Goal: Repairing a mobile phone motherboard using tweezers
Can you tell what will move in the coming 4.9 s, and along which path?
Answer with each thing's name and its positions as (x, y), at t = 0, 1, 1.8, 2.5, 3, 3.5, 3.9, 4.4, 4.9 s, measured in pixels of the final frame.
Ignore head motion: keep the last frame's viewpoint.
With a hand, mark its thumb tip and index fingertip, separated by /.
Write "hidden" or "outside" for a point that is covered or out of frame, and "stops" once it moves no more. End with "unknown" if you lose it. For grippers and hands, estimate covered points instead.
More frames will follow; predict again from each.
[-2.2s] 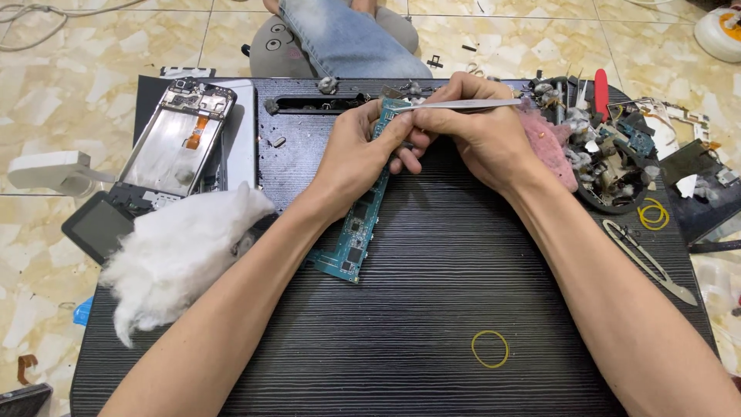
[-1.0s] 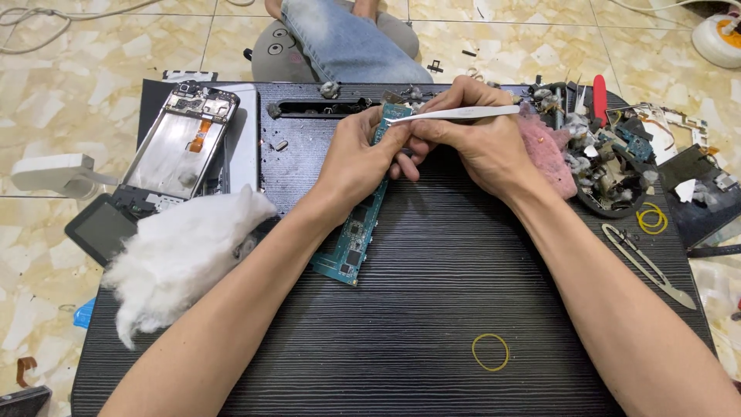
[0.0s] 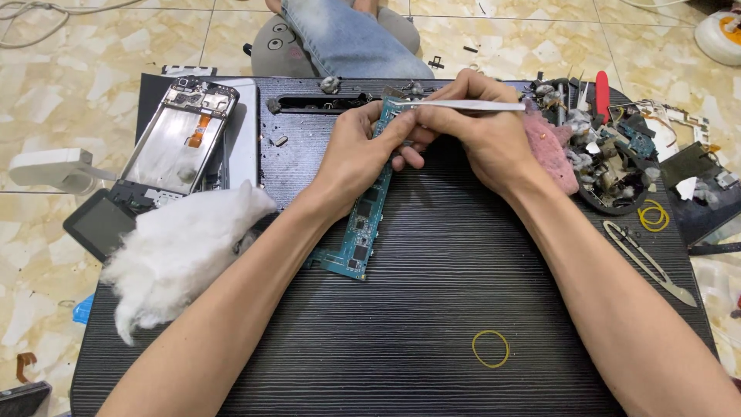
left hand: (418, 110)/(425, 121) (415, 109)/(418, 118) (407, 107)/(406, 124) (411, 109)/(413, 124) (417, 108)/(422, 124) (410, 111)/(406, 109) (409, 109)/(417, 120) stops

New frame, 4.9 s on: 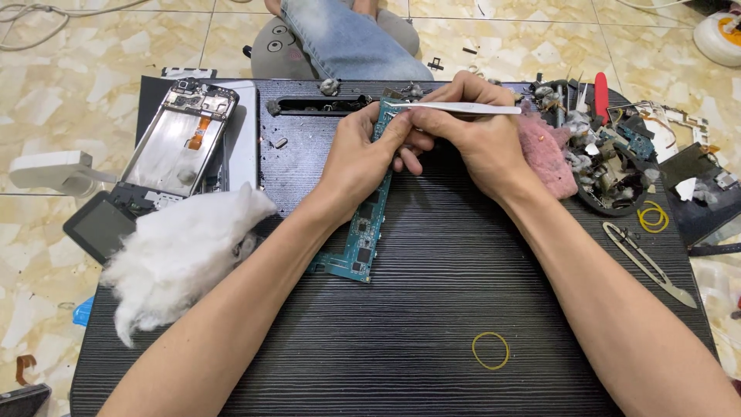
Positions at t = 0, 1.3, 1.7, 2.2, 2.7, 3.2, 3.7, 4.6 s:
teal L-shaped circuit board: (377, 196) (364, 195) (379, 192) (389, 183) (390, 183) (391, 185) (389, 184) (385, 182)
curved metal tweezers: (457, 107) (462, 106) (464, 103) (473, 93) (454, 104) (451, 113) (453, 106) (463, 96)
left hand: (413, 109)/(419, 122) (419, 115)/(425, 122) (416, 115)/(426, 116) (414, 108)/(410, 107) (403, 109)/(398, 106) (402, 116)/(392, 118) (406, 113)/(375, 90) (405, 109)/(406, 101)
right hand: (414, 110)/(433, 113) (424, 115)/(445, 113) (426, 113)/(443, 99) (445, 94)/(453, 85) (418, 103)/(428, 98) (412, 108)/(423, 108) (416, 104)/(427, 104) (437, 83)/(452, 100)

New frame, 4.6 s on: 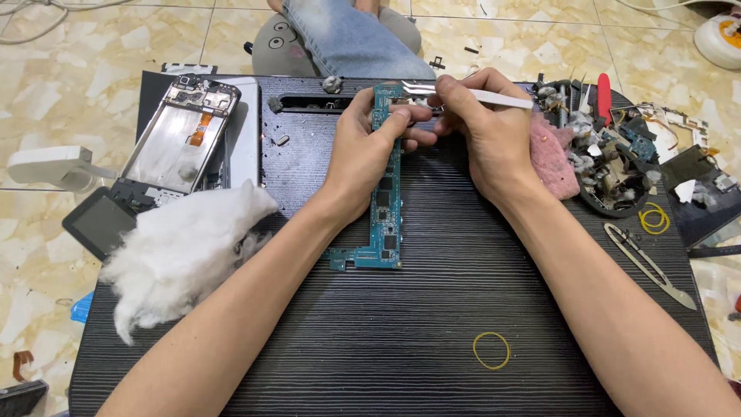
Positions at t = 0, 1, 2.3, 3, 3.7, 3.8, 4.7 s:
left hand: (409, 107)/(410, 100) (417, 107)/(423, 107) (420, 112)/(389, 92) (421, 112)/(432, 115) (418, 110)/(427, 118) (417, 111)/(428, 117) (420, 109)/(431, 111)
right hand: (442, 82)/(456, 99) (429, 108)/(435, 94) (434, 108)/(453, 98) (430, 111)/(456, 104) (424, 113)/(446, 102) (425, 112)/(445, 101) (429, 106)/(451, 99)

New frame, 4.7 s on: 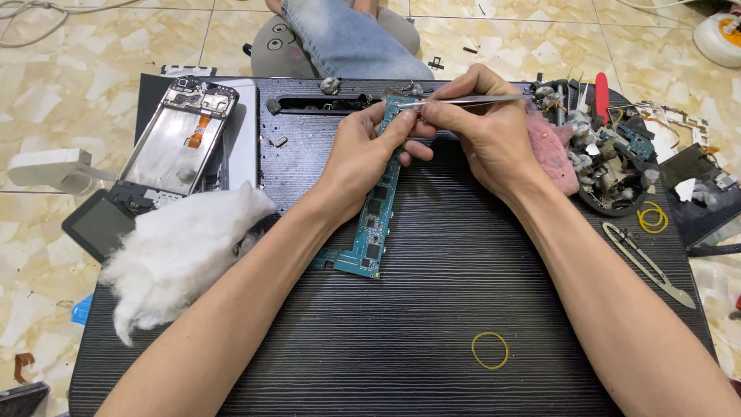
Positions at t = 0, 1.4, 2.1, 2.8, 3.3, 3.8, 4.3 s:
left hand: (417, 111)/(428, 113) (416, 109)/(428, 115) (412, 104)/(422, 117) (417, 107)/(421, 121) (417, 105)/(417, 116) (414, 126)/(412, 108) (420, 108)/(424, 100)

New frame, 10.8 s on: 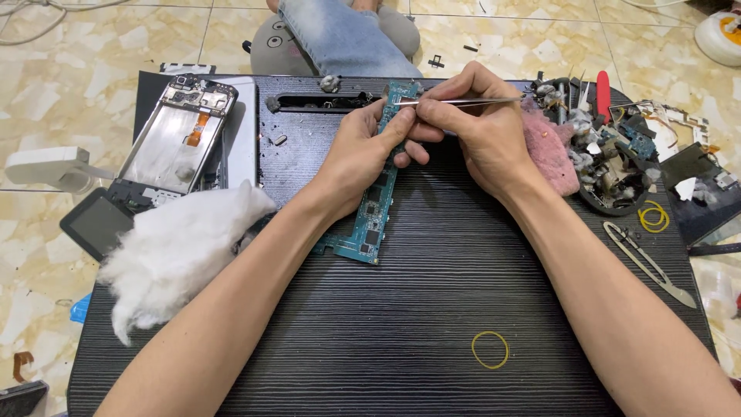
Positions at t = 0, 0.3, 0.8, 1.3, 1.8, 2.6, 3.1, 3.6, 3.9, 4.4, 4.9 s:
left hand: (418, 107)/(431, 112) (415, 105)/(429, 109) (417, 110)/(428, 114) (422, 112)/(431, 110) (420, 116)/(426, 105) (420, 116)/(425, 105) (421, 114)/(429, 108) (420, 117)/(414, 101) (424, 110)/(418, 101) (418, 105)/(431, 103) (415, 102)/(425, 100)
right hand: (421, 104)/(439, 104) (419, 103)/(438, 102) (420, 106)/(442, 106) (424, 102)/(441, 100) (421, 102)/(436, 104) (425, 90)/(447, 106) (431, 90)/(455, 103) (429, 90)/(449, 104) (430, 89)/(449, 97) (422, 103)/(435, 98) (419, 102)/(434, 97)

